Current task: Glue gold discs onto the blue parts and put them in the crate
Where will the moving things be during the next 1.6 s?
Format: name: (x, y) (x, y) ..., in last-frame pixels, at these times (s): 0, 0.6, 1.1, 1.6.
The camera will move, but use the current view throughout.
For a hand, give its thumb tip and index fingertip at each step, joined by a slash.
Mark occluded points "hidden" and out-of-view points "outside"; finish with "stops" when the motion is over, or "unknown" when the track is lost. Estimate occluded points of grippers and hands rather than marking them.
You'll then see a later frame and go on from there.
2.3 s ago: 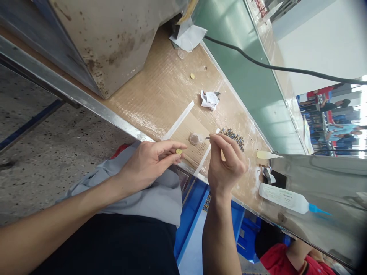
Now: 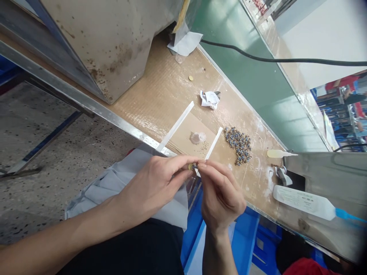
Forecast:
small gold disc: (190, 167) (190, 168) (196, 173) (212, 182)
small blue part with metal hook: (196, 166) (193, 171) (200, 174) (218, 187)
left hand: (192, 170)/(205, 161) (190, 170)/(201, 167) (195, 178)/(208, 158) (207, 186)/(212, 192)
right hand: (203, 170)/(200, 167) (201, 175)/(196, 172) (206, 180)/(205, 179) (217, 197)/(228, 198)

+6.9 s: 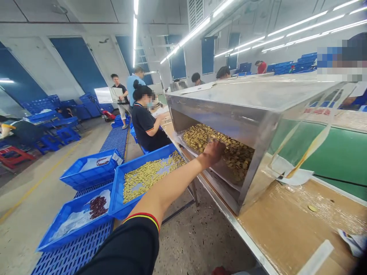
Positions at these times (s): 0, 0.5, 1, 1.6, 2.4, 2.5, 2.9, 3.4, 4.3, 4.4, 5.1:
small gold disc: hidden (222, 182) outside outside outside outside outside outside outside outside outside
left hand: (226, 155)/(224, 149) (231, 184)/(228, 182) outside outside outside outside outside outside outside outside outside

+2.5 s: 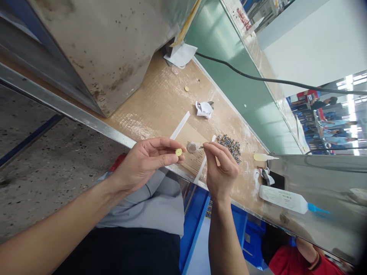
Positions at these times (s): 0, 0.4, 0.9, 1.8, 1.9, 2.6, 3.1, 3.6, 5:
small gold disc: (178, 152) (179, 152) (178, 152) (189, 163) (193, 168) (204, 179) (204, 179) (206, 181) (202, 182)
small blue part with metal hook: (201, 147) (203, 147) (205, 147) (214, 168) (210, 173) (208, 179) (210, 182) (211, 183) (206, 189)
left hand: (181, 157)/(182, 148) (181, 158)/(181, 148) (181, 157)/(182, 147) (192, 167)/(192, 158) (197, 172)/(196, 162) (209, 184)/(208, 173) (207, 185)/(206, 173) (210, 188)/(210, 178) (197, 184)/(205, 168)
right hand: (211, 148)/(203, 146) (212, 148)/(205, 145) (212, 148)/(207, 146) (221, 169)/(221, 167) (217, 175)/(218, 174) (213, 180)/(216, 180) (216, 183)/(219, 184) (218, 186)/(221, 188) (211, 193)/(219, 190)

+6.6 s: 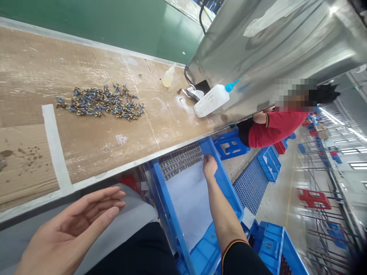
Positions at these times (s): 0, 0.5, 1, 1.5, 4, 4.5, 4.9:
left hand: (122, 204)/(116, 194) (124, 204)/(120, 193) (120, 208)/(117, 195) (114, 209)/(116, 196) unknown
right hand: (202, 156)/(205, 155) (201, 157)/(204, 155) (201, 157)/(204, 156) (200, 157)/(203, 156) (47, 171)/(53, 168) outside outside

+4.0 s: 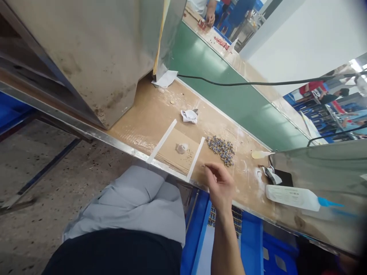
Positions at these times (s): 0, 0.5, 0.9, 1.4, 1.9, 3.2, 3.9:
small gold disc: hidden hidden hidden (132, 170) (133, 169) (142, 172) (171, 170)
small blue part with metal hook: hidden (195, 154) (185, 145) (181, 144) (181, 145) (187, 148) (186, 169)
right hand: (207, 168)/(205, 166) (200, 154)/(199, 152) (193, 145)/(186, 143) (189, 146)/(181, 144) (189, 146)/(181, 144) (193, 147)/(188, 144) (191, 172)/(190, 169)

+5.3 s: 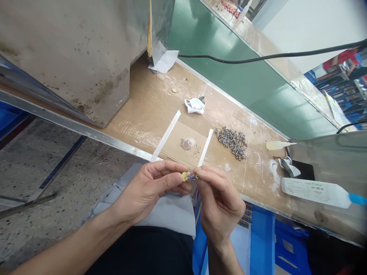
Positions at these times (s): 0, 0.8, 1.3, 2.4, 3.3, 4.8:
small blue part with metal hook: (192, 176) (190, 177) (191, 179) (192, 179) (191, 186) hidden
left hand: (188, 175)/(189, 171) (188, 177)/(189, 174) (189, 176)/(190, 175) (194, 182)/(191, 178) (193, 180)/(189, 181) (219, 214)/(211, 205)
right hand: (198, 178)/(197, 175) (198, 181)/(194, 178) (199, 181)/(195, 178) (196, 188)/(198, 187) (199, 192)/(201, 188) (265, 231)/(263, 233)

